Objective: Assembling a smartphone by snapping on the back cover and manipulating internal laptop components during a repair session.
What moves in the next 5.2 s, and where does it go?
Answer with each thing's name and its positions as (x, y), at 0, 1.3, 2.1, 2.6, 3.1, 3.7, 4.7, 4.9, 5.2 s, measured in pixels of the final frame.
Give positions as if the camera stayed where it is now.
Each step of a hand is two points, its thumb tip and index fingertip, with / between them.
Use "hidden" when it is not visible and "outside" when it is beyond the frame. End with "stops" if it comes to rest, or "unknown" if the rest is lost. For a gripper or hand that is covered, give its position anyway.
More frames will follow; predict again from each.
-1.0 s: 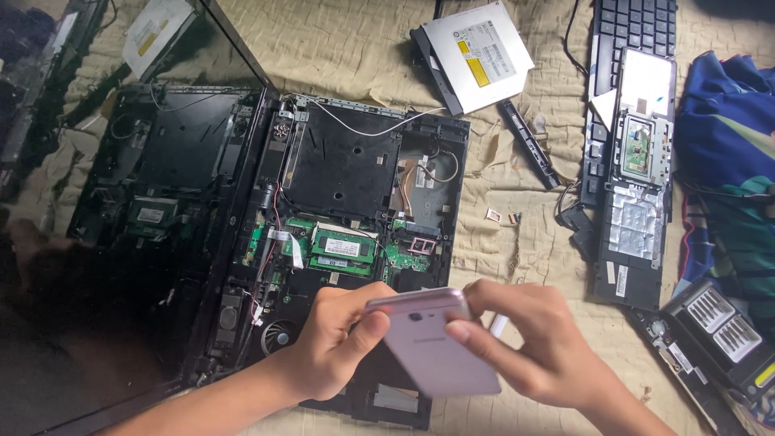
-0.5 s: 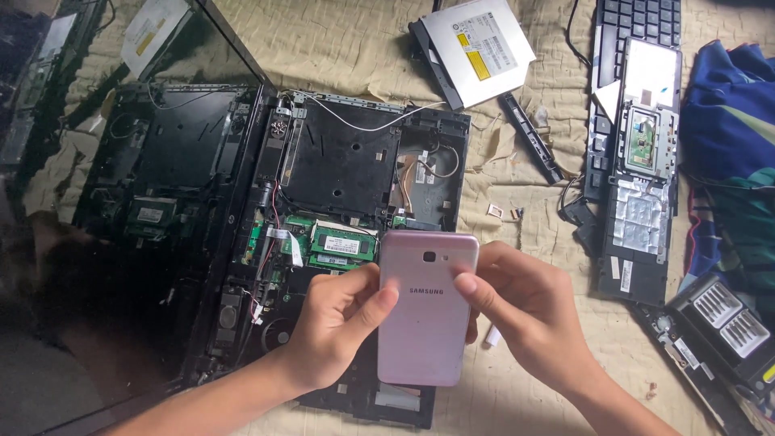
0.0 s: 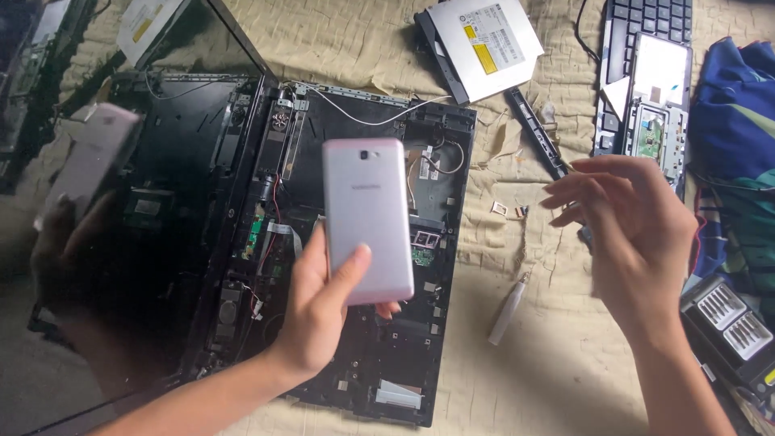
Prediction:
pink Samsung smartphone: (368, 220) (367, 226) (371, 237) (362, 257) (364, 260) (369, 261) (399, 276) (397, 278) (395, 265)
pink dual-slot SIM tray: (425, 240) (434, 232) (466, 237) (452, 244) (451, 239) (468, 258) (451, 321) stops
left hand: (367, 253)/(377, 217) (392, 268)/(396, 248) (368, 263)/(376, 228) (337, 240)/(377, 264) (332, 241)/(369, 256) (347, 247)/(373, 263) (403, 304)/(419, 261) (402, 306)/(417, 265) (396, 288)/(412, 249)
right hand: (581, 180)/(574, 168) (439, 248)/(447, 238) (459, 248)/(474, 262) (440, 260)/(448, 259) (439, 266)/(444, 256) (466, 265)/(478, 271) (455, 306)/(481, 330) (459, 309)/(474, 326) (458, 305)/(510, 345)

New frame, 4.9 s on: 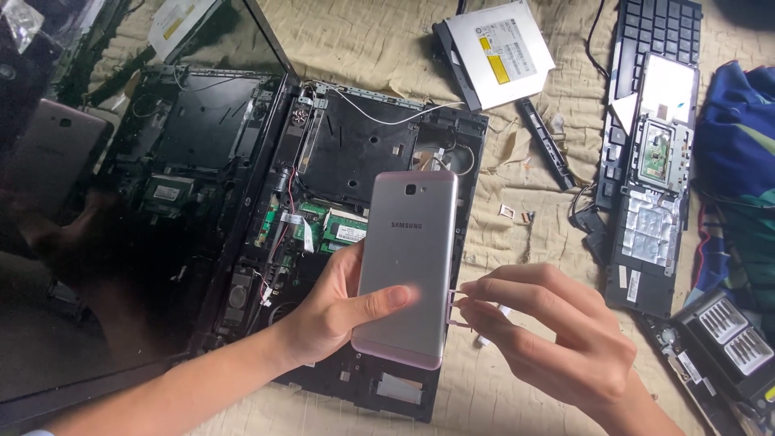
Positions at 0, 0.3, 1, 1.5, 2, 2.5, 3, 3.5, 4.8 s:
pink Samsung smartphone: (406, 269) (404, 257) (409, 257) (408, 252) (385, 227) (396, 266) (362, 285) (359, 278) (366, 272)
pink dual-slot SIM tray: (457, 308) (455, 305) (456, 297) (457, 290) (454, 241) hidden hidden hidden hidden
left hand: (409, 294)/(425, 258) (404, 278)/(420, 244) (407, 271)/(423, 239) (404, 272)/(419, 242) (406, 290)/(407, 245) (422, 338)/(433, 292) (412, 322)/(419, 237) (403, 308)/(411, 234) (402, 302)/(422, 254)
right hand: (465, 300)/(479, 317) (464, 295)/(513, 337) (458, 299)/(482, 320) (473, 291)/(472, 244) (452, 289)/(463, 230) (457, 292)/(462, 242) (435, 307)/(457, 246) (430, 310)/(441, 251) (514, 206)/(510, 197)

